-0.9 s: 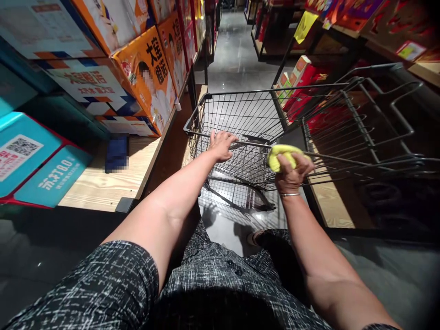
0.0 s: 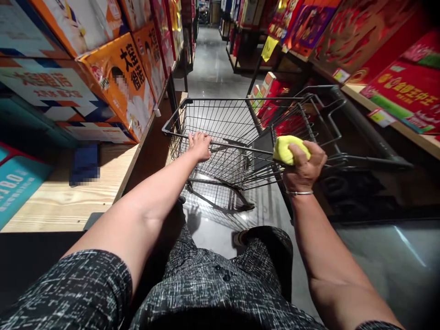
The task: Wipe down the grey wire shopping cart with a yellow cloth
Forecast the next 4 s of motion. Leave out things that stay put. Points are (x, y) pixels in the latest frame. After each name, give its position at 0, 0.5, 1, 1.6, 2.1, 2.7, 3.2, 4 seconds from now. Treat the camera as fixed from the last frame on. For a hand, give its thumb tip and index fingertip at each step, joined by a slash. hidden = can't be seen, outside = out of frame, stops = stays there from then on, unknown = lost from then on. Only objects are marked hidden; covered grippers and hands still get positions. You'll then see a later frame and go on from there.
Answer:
grey wire shopping cart: (244, 145) (246, 144) (241, 146) (235, 143) (237, 143) (239, 140) (235, 143) (233, 147)
yellow cloth: (290, 149) (232, 184) (298, 159) (241, 152) (236, 171) (232, 186) (314, 156) (339, 186)
left hand: (209, 153)/(212, 143) (232, 165)/(244, 147) (225, 159)/(236, 143) (221, 157)/(231, 140) (231, 157)/(240, 139) (233, 160)/(248, 141) (234, 160)/(248, 143) (225, 160)/(237, 149)
right hand: (288, 157)/(286, 147) (233, 187)/(229, 185) (299, 162)/(295, 154) (246, 157)/(239, 152) unknown

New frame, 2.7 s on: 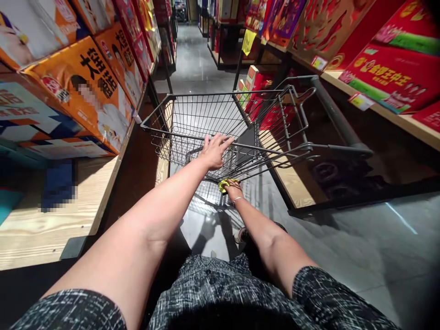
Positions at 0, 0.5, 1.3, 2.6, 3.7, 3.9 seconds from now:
grey wire shopping cart: (223, 139) (221, 143) (219, 148) (215, 150) (207, 155) (210, 155)
yellow cloth: (224, 186) (298, 149) (325, 177) (343, 163) (320, 189) (315, 194)
left hand: (220, 161)/(233, 139) (221, 161)/(233, 142) (211, 162)/(223, 149) (231, 172)/(244, 153) (265, 173)/(264, 168) (256, 171)/(261, 172)
right hand: (227, 189)/(222, 187) (295, 160)/(289, 147) (333, 182)/(322, 175) (348, 177)/(332, 162) unknown

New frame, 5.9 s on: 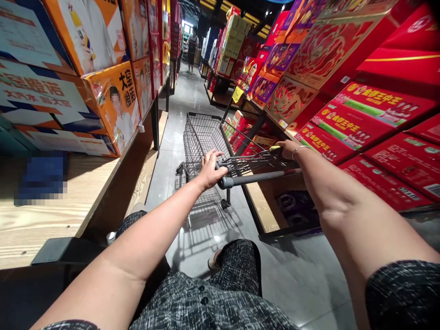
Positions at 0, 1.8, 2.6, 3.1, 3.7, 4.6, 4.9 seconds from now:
grey wire shopping cart: (214, 158) hidden (227, 160) (218, 161) (214, 159) (206, 159) (205, 160)
yellow cloth: (276, 148) (234, 172) (248, 173) (262, 180) (242, 173) (247, 158) (249, 168)
right hand: (269, 152)/(272, 148) (232, 182)/(228, 181) (247, 183)/(242, 170) (259, 187)/(255, 179) (243, 186)/(239, 171) (245, 167)/(248, 156) (240, 172)/(248, 166)

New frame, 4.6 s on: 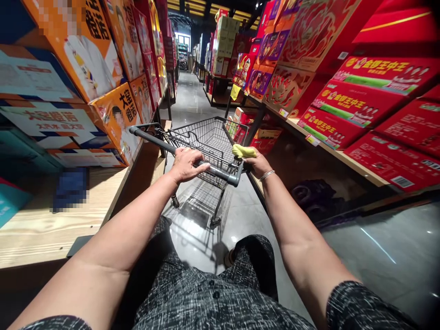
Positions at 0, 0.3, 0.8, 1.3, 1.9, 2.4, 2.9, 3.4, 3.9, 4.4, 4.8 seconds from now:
grey wire shopping cart: (201, 158) (201, 159) (203, 158) (198, 157) (201, 160) (220, 164) (227, 170) (228, 181) (225, 186) (225, 185) (228, 179)
yellow cloth: (243, 152) (245, 161) (222, 187) (245, 155) (226, 156) (226, 154) (234, 166) (242, 177) (216, 181) (221, 165) (216, 165)
left hand: (209, 166)/(202, 165) (198, 159)/(195, 162) (212, 168)/(215, 176) (225, 181)/(215, 178) (217, 179)/(210, 176) (184, 163)/(185, 160) (165, 156)/(157, 136) (195, 171)/(196, 154) (212, 180)/(214, 175) (209, 179)/(211, 167) (217, 173)/(216, 165)
right hand: (241, 161)/(244, 151) (237, 167)/(245, 160) (216, 194)/(220, 190) (235, 163)/(240, 154) (227, 160)/(225, 155) (225, 160)/(224, 153) unknown

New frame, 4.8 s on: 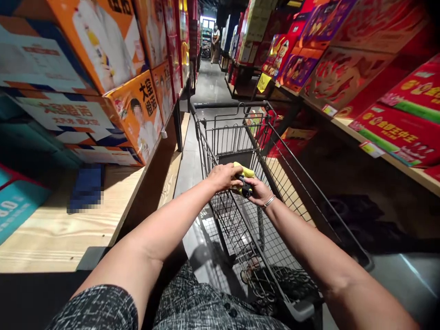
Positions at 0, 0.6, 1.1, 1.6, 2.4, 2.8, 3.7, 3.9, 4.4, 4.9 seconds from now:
grey wire shopping cart: (256, 192) (253, 185) (248, 181) (250, 182) (250, 181) (252, 181) (253, 180) (253, 180) (257, 182) (259, 182)
yellow cloth: (243, 173) (233, 165) (221, 151) (233, 170) (245, 156) (245, 159) (253, 185) (254, 184) (264, 179) (249, 183)
left hand: (243, 184)/(241, 173) (225, 154)/(228, 144) (215, 149)/(214, 138) (213, 150)/(215, 140) (212, 150)/(214, 141) (212, 150)/(215, 142) (214, 150)/(215, 142) (215, 149)/(214, 143) (233, 155)/(234, 143) (234, 156)/(235, 143)
right hand: (243, 179)/(240, 171) (235, 172)/(230, 163) (222, 157)/(216, 155) (237, 173)/(231, 172) (247, 161)/(243, 155) (248, 167)/(242, 159) (253, 186)/(250, 187) (253, 184)/(250, 186) (262, 183)/(257, 183) (253, 190)/(248, 182)

